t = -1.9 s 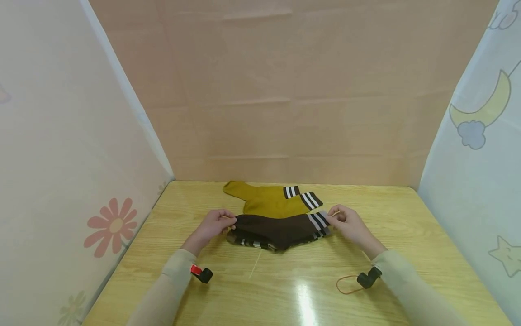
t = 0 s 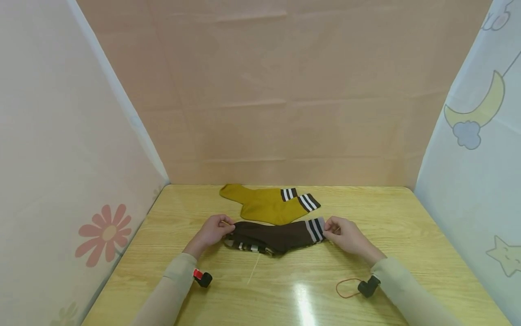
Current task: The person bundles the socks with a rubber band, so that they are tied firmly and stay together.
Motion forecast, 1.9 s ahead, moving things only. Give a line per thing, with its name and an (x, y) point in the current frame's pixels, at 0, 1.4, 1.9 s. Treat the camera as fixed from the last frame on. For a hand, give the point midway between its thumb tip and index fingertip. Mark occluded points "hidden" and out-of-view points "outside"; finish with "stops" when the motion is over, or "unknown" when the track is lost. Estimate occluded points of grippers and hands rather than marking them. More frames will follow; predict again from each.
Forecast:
left hand: (237, 229) (244, 209) (245, 210)
right hand: (330, 235) (330, 206) (326, 205)

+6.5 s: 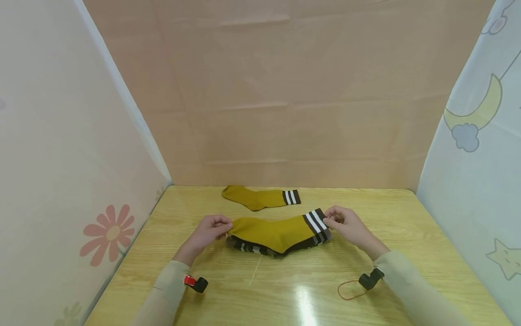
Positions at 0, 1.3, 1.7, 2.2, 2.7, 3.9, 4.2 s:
left hand: (235, 229) (236, 231) (238, 231) (238, 233) (238, 234) (235, 225) (232, 218)
right hand: (330, 222) (330, 230) (330, 232) (330, 233) (330, 233) (324, 214) (318, 209)

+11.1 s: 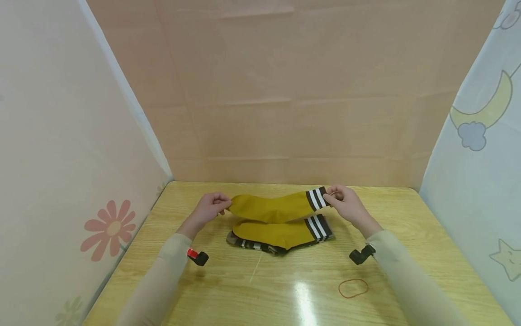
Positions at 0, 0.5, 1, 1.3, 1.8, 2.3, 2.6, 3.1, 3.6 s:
mustard sock with striped cuff: (278, 208) (278, 214) (278, 224) (279, 228) (279, 231) stops
left hand: (233, 204) (229, 208) (229, 216) (230, 222) (232, 226) (232, 229) (233, 233) (239, 217) (278, 216)
right hand: (331, 197) (334, 201) (336, 211) (335, 215) (333, 222) (334, 225) (334, 226) (339, 227) (348, 253)

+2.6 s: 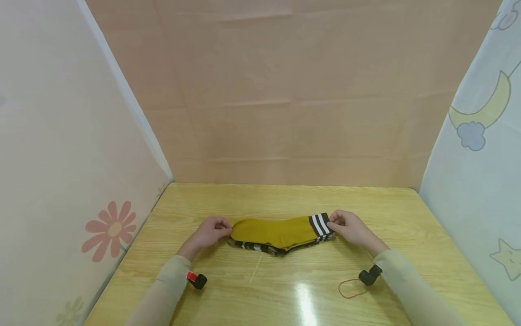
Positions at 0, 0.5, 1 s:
left hand: (234, 233) (239, 217) (278, 216)
right hand: (334, 226) (340, 227) (349, 253)

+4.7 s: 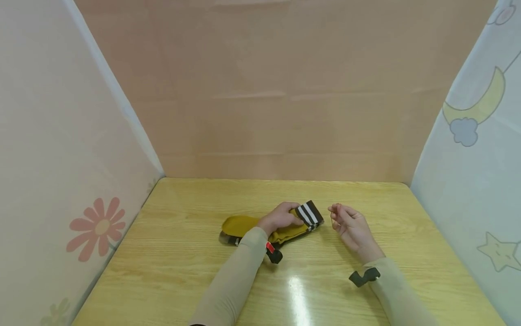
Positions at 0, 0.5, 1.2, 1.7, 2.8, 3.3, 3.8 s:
red rubber band: (335, 216) (338, 210) (329, 212) (315, 212) (305, 212) stops
right hand: (342, 208) (345, 205) (331, 209) (316, 208) (308, 213) (308, 218) (309, 220)

